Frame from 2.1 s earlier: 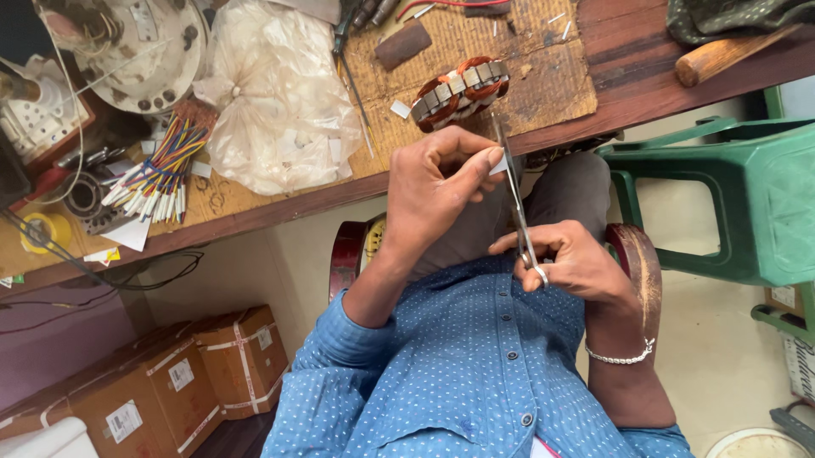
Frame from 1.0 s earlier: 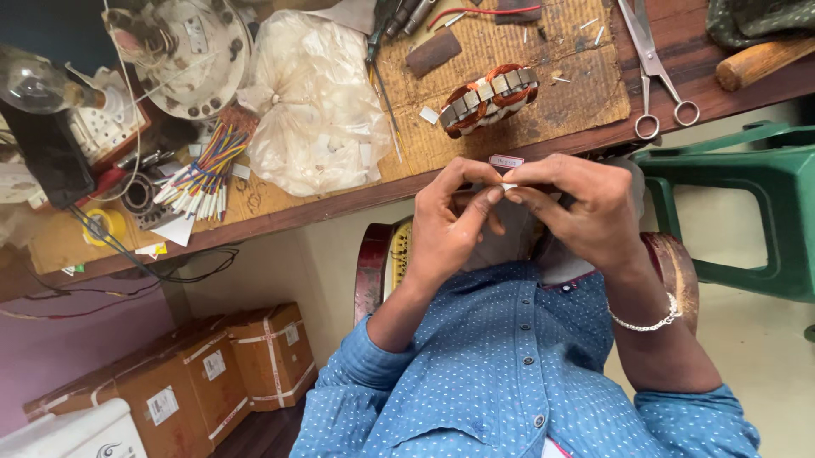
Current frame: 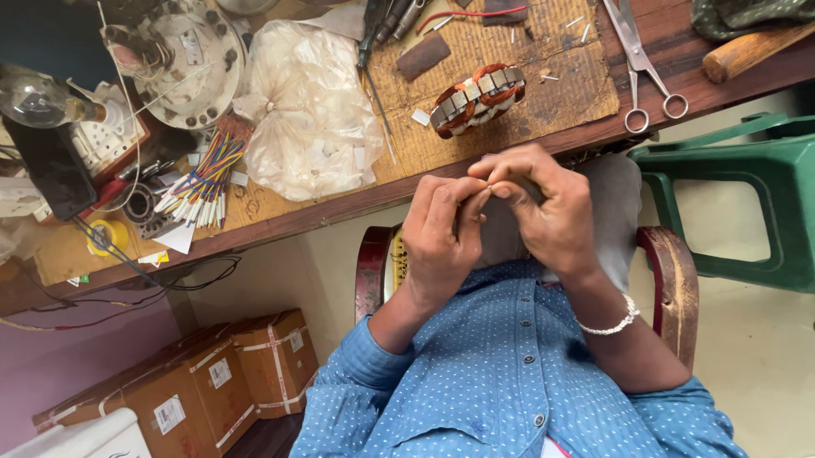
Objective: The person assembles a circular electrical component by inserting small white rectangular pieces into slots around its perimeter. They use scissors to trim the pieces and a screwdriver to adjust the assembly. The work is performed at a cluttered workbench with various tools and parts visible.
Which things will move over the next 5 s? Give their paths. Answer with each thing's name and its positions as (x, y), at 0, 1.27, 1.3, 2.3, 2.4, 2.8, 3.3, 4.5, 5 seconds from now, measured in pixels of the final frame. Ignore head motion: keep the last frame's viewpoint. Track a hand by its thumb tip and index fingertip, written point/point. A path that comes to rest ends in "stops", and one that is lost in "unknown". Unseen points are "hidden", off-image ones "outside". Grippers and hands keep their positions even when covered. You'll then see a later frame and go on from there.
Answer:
copper-wound motor stator: (478, 100) (478, 100) (478, 100) (478, 100) (478, 100) (478, 100) (478, 100) (468, 83) (478, 74)
small white insulation paper piece: (489, 187) (503, 210) (503, 210) (490, 200) (494, 211) (495, 226) (480, 228) (492, 106) (519, 56)
left hand: (482, 188)/(477, 179) (494, 215)/(498, 204) (493, 216)/(497, 205) (483, 211)/(483, 189) (486, 224)/(488, 196) (492, 233)/(490, 217) (471, 229)/(469, 232) (470, 101)/(477, 46) (482, 88)/(482, 39)
right hand: (492, 186)/(492, 175) (508, 212)/(506, 206) (507, 213)/(506, 206) (493, 203)/(501, 191) (503, 207)/(508, 198) (509, 221)/(507, 220) (490, 225)/(487, 227) (492, 116)/(512, 107) (522, 62)/(544, 54)

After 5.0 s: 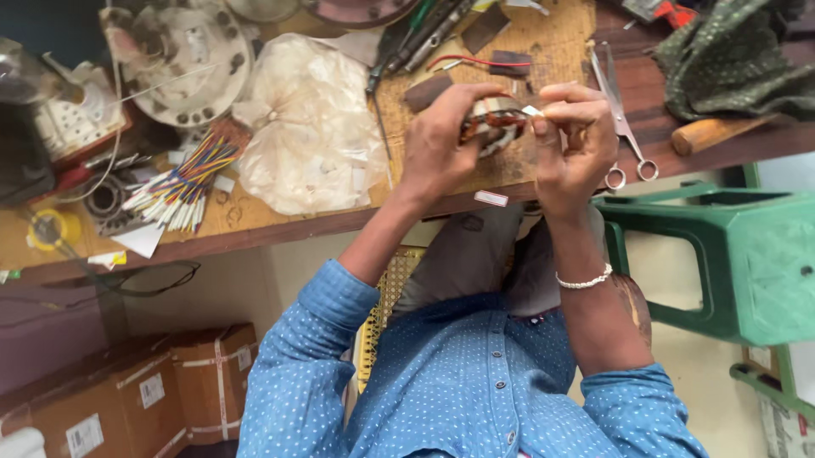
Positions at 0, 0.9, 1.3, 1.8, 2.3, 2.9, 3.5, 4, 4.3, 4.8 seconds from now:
small white insulation paper piece: (531, 112) (508, 125) (507, 124) (508, 129) (510, 136) (505, 133) (498, 128) (498, 130) (500, 133) (495, 140)
right hand: (534, 117)/(552, 114) (520, 128)/(521, 121) (517, 129)/(521, 120) (523, 137)/(515, 129) (520, 137)/(522, 130) (527, 145)/(508, 136) (516, 160)/(498, 130) (512, 159)/(495, 127) (526, 159)/(506, 133) (516, 161)/(497, 137)

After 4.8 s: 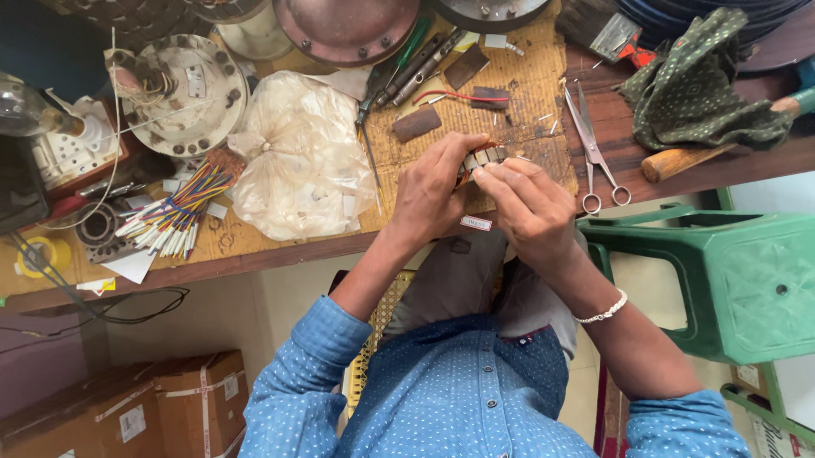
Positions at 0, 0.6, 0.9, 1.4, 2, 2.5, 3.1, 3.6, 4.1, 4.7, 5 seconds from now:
copper-wound motor stator: (481, 162) (480, 186) (478, 187) (492, 161) (489, 136) (488, 145) (460, 152) (476, 157) (480, 159) stops
small white insulation paper piece: (480, 169) (469, 199) (469, 201) (490, 172) (487, 141) (488, 153) (511, 148) (485, 158) (487, 171) (481, 166) (478, 163)
left hand: (469, 172)/(482, 136) (459, 200)/(483, 136) (460, 200)/(479, 133) (481, 179)/(473, 109) (472, 152)/(470, 91) (473, 161)/(472, 100) (465, 167)/(431, 85) (455, 177)/(463, 102) (460, 178)/(481, 111) (471, 174)/(486, 131) (474, 173)/(483, 134)
right hand: (501, 189)/(482, 167) (480, 205)/(482, 163) (484, 206)/(478, 160) (501, 180)/(500, 161) (506, 163)/(494, 138) (501, 165)/(492, 154) (525, 141)/(525, 135) (495, 157)/(496, 152) (502, 163)/(496, 163) (494, 186)/(484, 168) (486, 184)/(475, 165)

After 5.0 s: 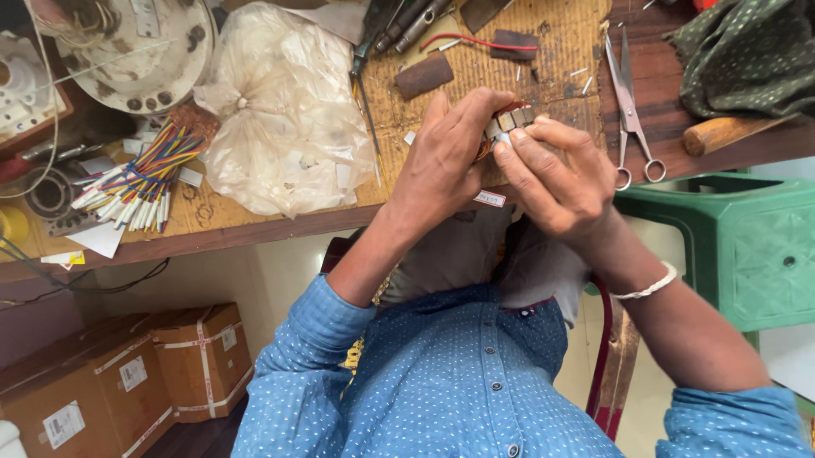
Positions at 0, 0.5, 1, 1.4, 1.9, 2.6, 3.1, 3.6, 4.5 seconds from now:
copper-wound motor stator: (507, 125) (505, 131) (494, 143) (508, 169) (513, 169) (510, 144) (507, 141) (510, 139) (521, 155)
small white insulation paper piece: (503, 137) (499, 146) (487, 159) (493, 186) (499, 182) (507, 151) (504, 150) (492, 151) hidden
left hand: (494, 145)/(510, 100) (496, 152)/(511, 105) (487, 159)/(496, 113) (503, 198)/(523, 111) (510, 191)/(548, 113) (511, 186)/(476, 84) (513, 151)/(502, 115) (508, 162)/(497, 108) (530, 171)/(522, 134)
right hand: (510, 162)/(501, 141) (520, 173)/(504, 146) (529, 157)/(541, 128) (512, 194)/(510, 136) (514, 189)/(521, 147) (524, 157)/(528, 91) (520, 156)/(529, 93) (525, 157)/(543, 89) (519, 163)/(540, 113)

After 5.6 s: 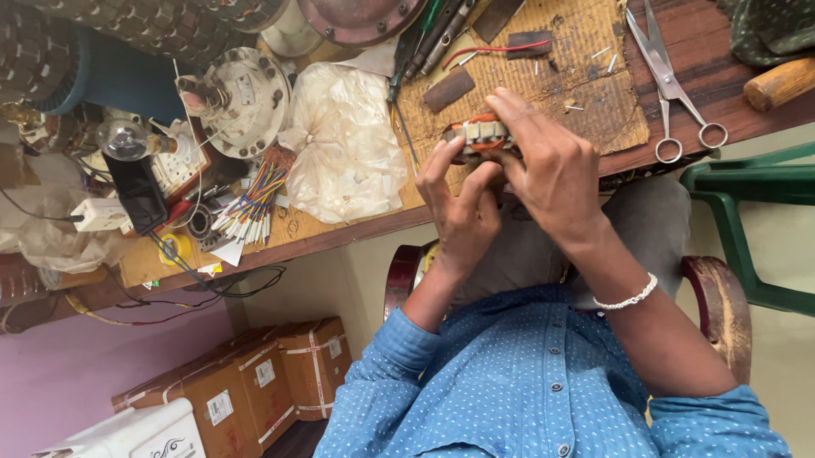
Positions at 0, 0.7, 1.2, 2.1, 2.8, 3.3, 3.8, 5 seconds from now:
copper-wound motor stator: (481, 137) (478, 168) (489, 167) (495, 160) (478, 126) (445, 126) (468, 174) (471, 181)
left hand: (479, 184)/(492, 162) (474, 186)/(453, 145) (487, 183)/(476, 155) (496, 200)/(450, 130) (458, 176)/(387, 133) (459, 140)/(379, 99) (473, 185)/(412, 112) (472, 199)/(447, 124)
right hand: (494, 150)/(494, 93) (490, 175)/(480, 132) (496, 170)/(489, 137) (510, 164)/(507, 124) (489, 134)/(510, 100) (464, 208)/(458, 184) (509, 187)/(511, 161) (507, 175)/(497, 169)

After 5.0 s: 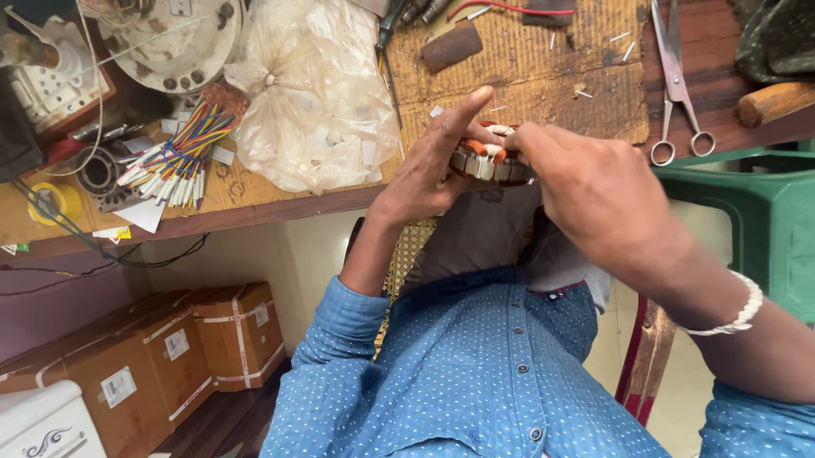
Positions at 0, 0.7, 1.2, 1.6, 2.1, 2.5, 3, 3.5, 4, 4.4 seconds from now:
copper-wound motor stator: (493, 159) (492, 141) (514, 118) (521, 123) (522, 120) (501, 126) (513, 116) (518, 129) (530, 138) (513, 122)
left hand: (478, 177)/(481, 89) (483, 163)/(464, 66) (493, 143)/(521, 72) (504, 144)/(529, 77) (512, 137)/(534, 81) (504, 133)/(512, 89) (507, 139)/(515, 54) (514, 151)/(522, 56) (494, 164)/(535, 71) (492, 151)/(502, 48)
right hand: (539, 158)/(528, 150) (545, 168)/(540, 144) (526, 144)/(533, 119) (540, 142)/(536, 126) (532, 114)/(535, 130) (522, 112)/(524, 125) (750, 141)/(733, 152) (676, 124)/(662, 128) outside outside

